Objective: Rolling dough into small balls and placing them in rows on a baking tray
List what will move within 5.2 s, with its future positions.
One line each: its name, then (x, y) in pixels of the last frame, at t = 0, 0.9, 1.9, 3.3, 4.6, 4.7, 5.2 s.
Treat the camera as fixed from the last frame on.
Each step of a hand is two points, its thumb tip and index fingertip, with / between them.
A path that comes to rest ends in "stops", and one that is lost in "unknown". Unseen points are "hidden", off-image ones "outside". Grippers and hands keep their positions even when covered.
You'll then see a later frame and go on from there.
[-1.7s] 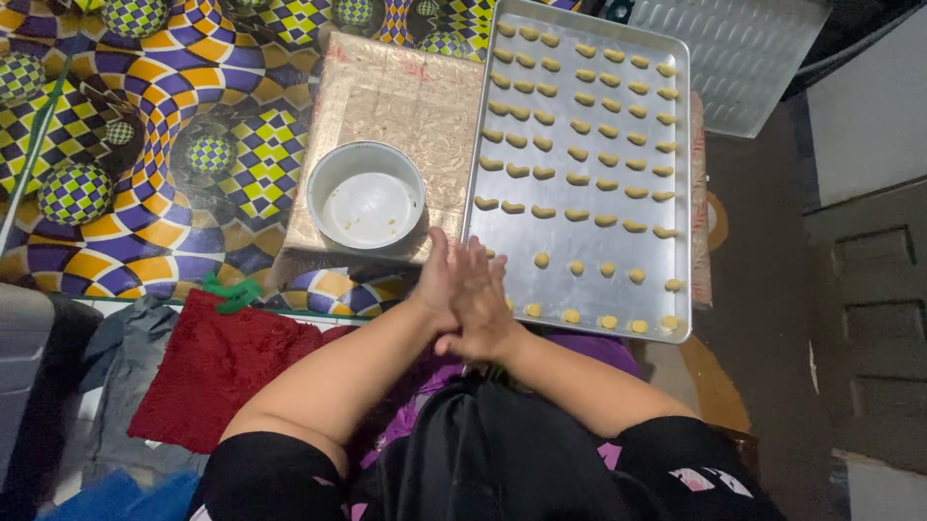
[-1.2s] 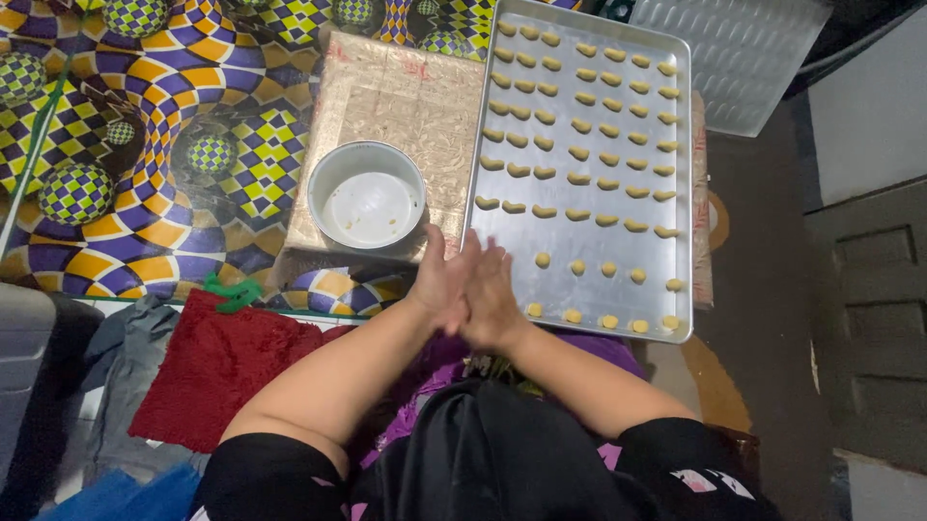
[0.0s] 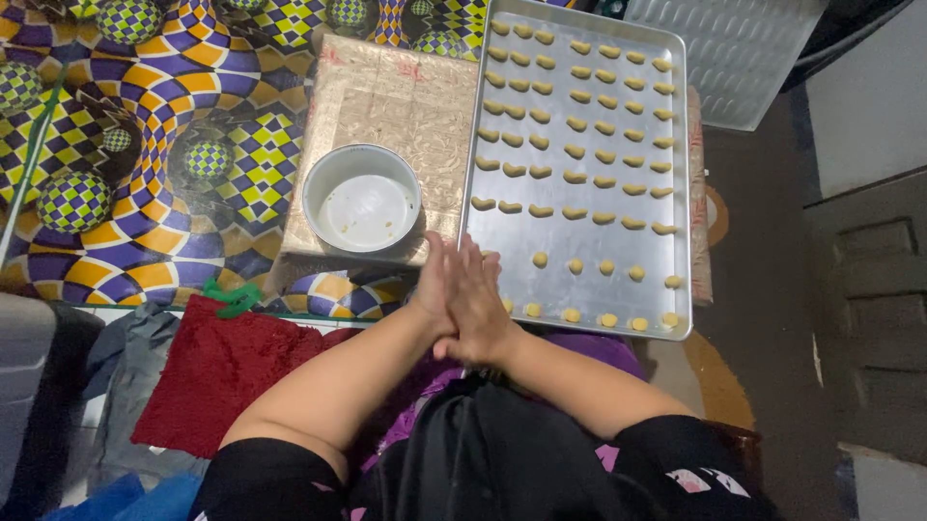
left hand: (418, 232)/(477, 232) (421, 232)/(461, 221) (429, 245)/(476, 226) (509, 265)/(497, 259) (479, 247)/(481, 252) (484, 247)/(489, 252) (506, 220)/(544, 224)
right hand: (433, 353)/(453, 254) (434, 372)/(446, 260) (450, 278)/(513, 203) (486, 313)/(497, 318) (533, 264)/(536, 254) (529, 257)/(534, 245) (511, 286)/(526, 225)

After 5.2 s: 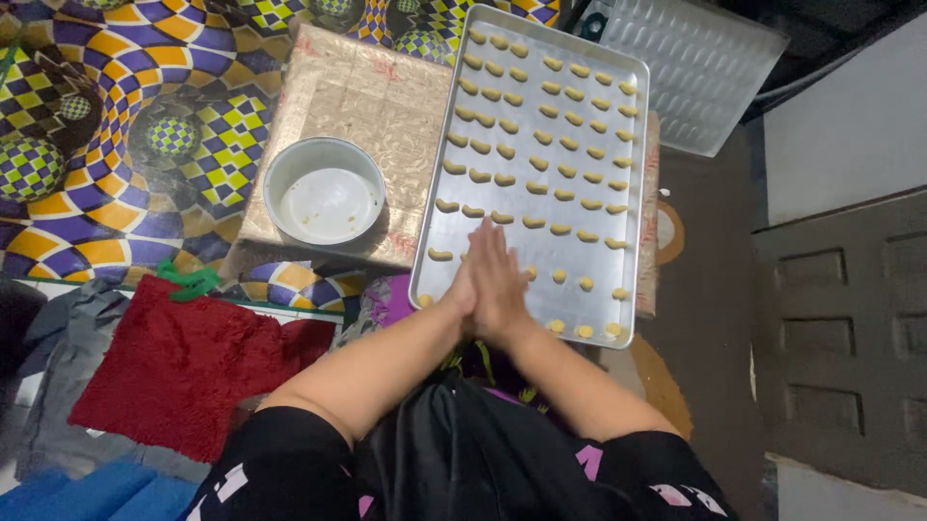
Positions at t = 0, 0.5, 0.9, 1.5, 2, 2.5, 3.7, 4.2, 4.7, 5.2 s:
small yellow dough piece: hidden hidden hidden hidden hidden hidden hidden (490, 282) (502, 276) (513, 270)
left hand: (472, 225)/(511, 232) (440, 227)/(503, 233) (444, 218)/(507, 229) (464, 241)/(509, 251) (483, 279)/(486, 238) (442, 230)/(505, 229) (459, 243)/(517, 244) (438, 238)/(507, 247) (506, 245)/(487, 230) (458, 237)/(453, 236)
right hand: (472, 291)/(491, 232) (477, 287)/(497, 244) (468, 295)/(495, 244) (462, 290)/(505, 232) (440, 351)/(467, 256) (466, 297)/(486, 243) (511, 264)/(548, 211) (504, 275)/(532, 225) (487, 297)/(486, 294) (515, 279)/(515, 269)

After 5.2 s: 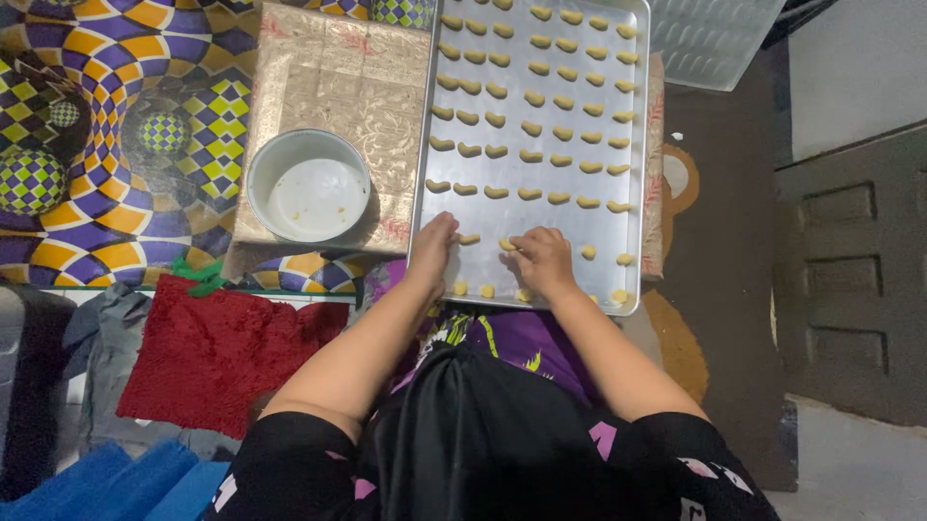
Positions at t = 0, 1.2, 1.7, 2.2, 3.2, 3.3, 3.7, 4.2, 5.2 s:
left hand: (447, 216)/(444, 214) (465, 225)/(473, 227) (447, 208)/(509, 227) (439, 220)/(502, 229) (468, 226)/(501, 223) (454, 226)/(480, 218) (446, 217)/(485, 219) (429, 216)/(500, 215) (444, 227)/(503, 205)
right hand: (512, 253)/(511, 243) (505, 254)/(513, 235) (462, 301)/(470, 219) (455, 313)/(478, 233) (463, 250)/(504, 199) (446, 279)/(488, 212) (439, 323)/(473, 230) (469, 279)/(499, 215) (461, 321)/(497, 221)

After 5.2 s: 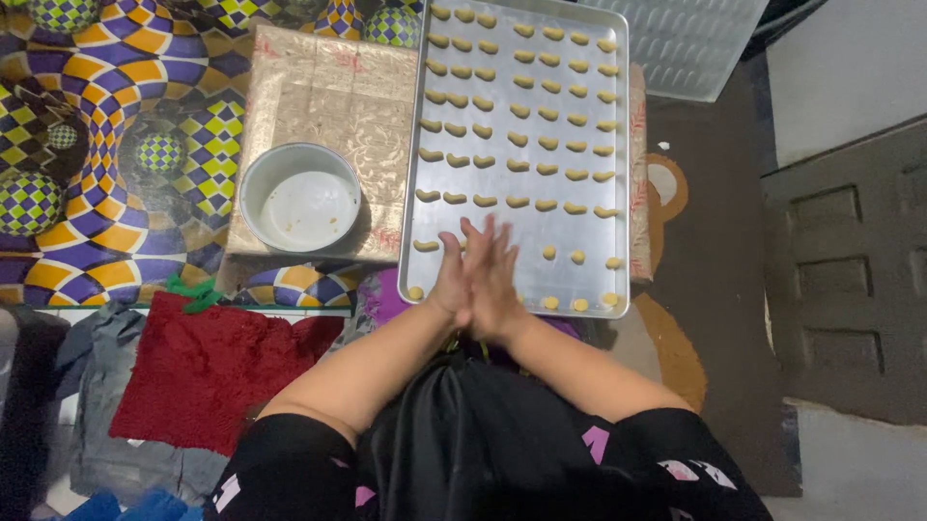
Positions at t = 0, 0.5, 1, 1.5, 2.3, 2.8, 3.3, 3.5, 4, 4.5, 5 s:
small yellow dough piece: (474, 285) (472, 285) (472, 276) (469, 271) (518, 250) stops
small yellow dough piece: (549, 252) (549, 252) (549, 252) (549, 252) hidden hidden (474, 276) hidden hidden hidden hidden
left hand: (433, 228)/(491, 208) (432, 229)/(487, 217) (425, 229)/(495, 225) (428, 224)/(469, 224) (468, 233)/(458, 234) (459, 234)/(457, 236) (464, 234)/(495, 249) (455, 223)/(513, 246) (433, 223)/(508, 241) (426, 225)/(490, 231) (436, 228)/(486, 221)
right hand: (451, 318)/(485, 223) (458, 289)/(492, 220) (471, 269)/(507, 202) (470, 284)/(472, 270) (522, 260)/(521, 251) (543, 261)/(546, 243) (472, 279)/(473, 254) (472, 261)/(487, 205) (438, 327)/(453, 245) (458, 274)/(482, 223) (464, 272)/(503, 206)

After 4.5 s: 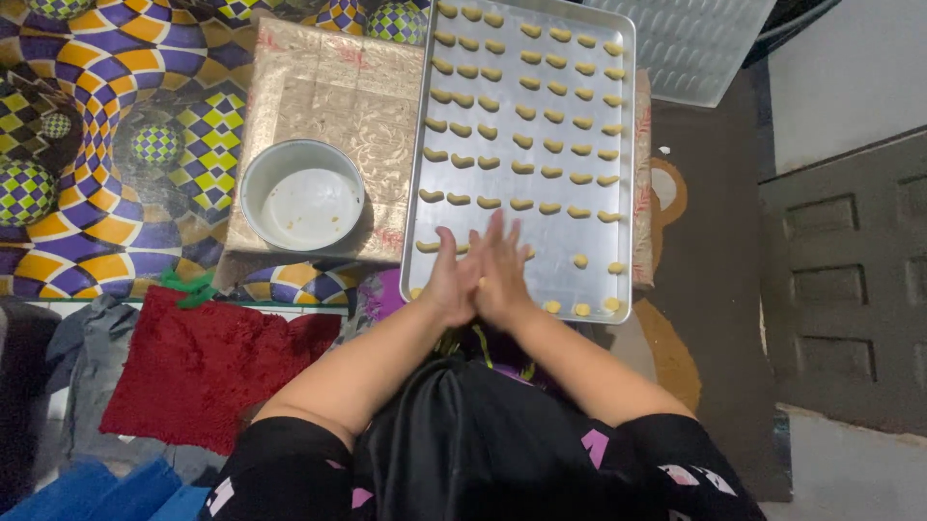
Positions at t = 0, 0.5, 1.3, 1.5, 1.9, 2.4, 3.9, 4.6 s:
small yellow dough piece: hidden hidden (479, 276) (483, 272) (482, 272) hidden (553, 251) (553, 251)
small yellow dough piece: (581, 260) (581, 260) (581, 260) (581, 260) (581, 260) (581, 260) (487, 286) hidden
left hand: (430, 223)/(493, 230) (440, 227)/(490, 220) (445, 228)/(489, 214) (427, 231)/(496, 223) (420, 227)/(492, 226) (504, 249)/(485, 231) (453, 232)/(511, 253) (440, 226)/(507, 238)
right hand: (461, 273)/(485, 222) (467, 271)/(507, 205) (463, 297)/(509, 211) (478, 270)/(521, 194) (477, 289)/(486, 266) (497, 286)/(490, 284) (493, 257)/(492, 218) (471, 268)/(495, 209)

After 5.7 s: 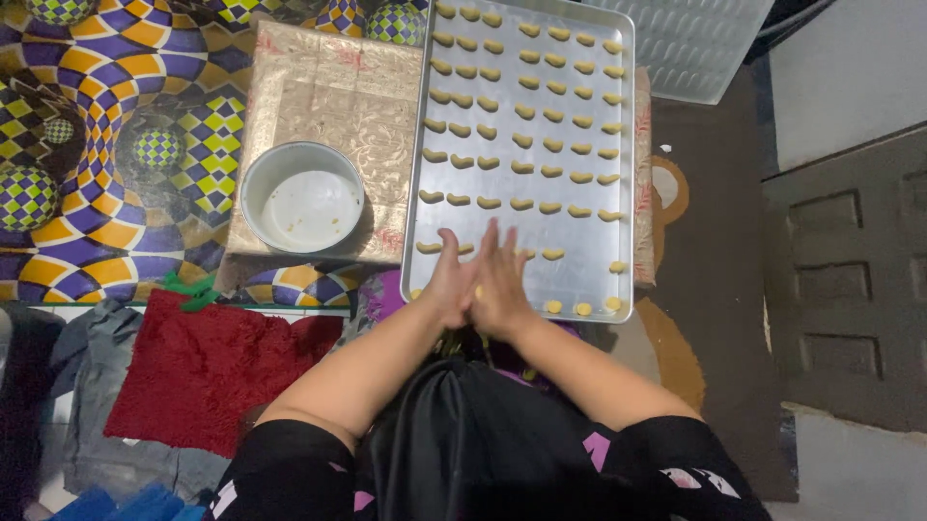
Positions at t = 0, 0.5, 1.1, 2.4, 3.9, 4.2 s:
small yellow dough piece: (478, 292) hidden hidden (478, 281) (574, 258) (575, 258)
left hand: (437, 224)/(494, 231) (441, 231)/(489, 227) (438, 228)/(485, 215) (431, 216)/(507, 221) (485, 248)/(470, 248) (480, 250)/(467, 247)
right hand: (459, 285)/(487, 228) (468, 252)/(516, 208) (454, 325)/(486, 236) (479, 267)/(504, 206) (578, 261)/(578, 256) (590, 269)/(593, 249)

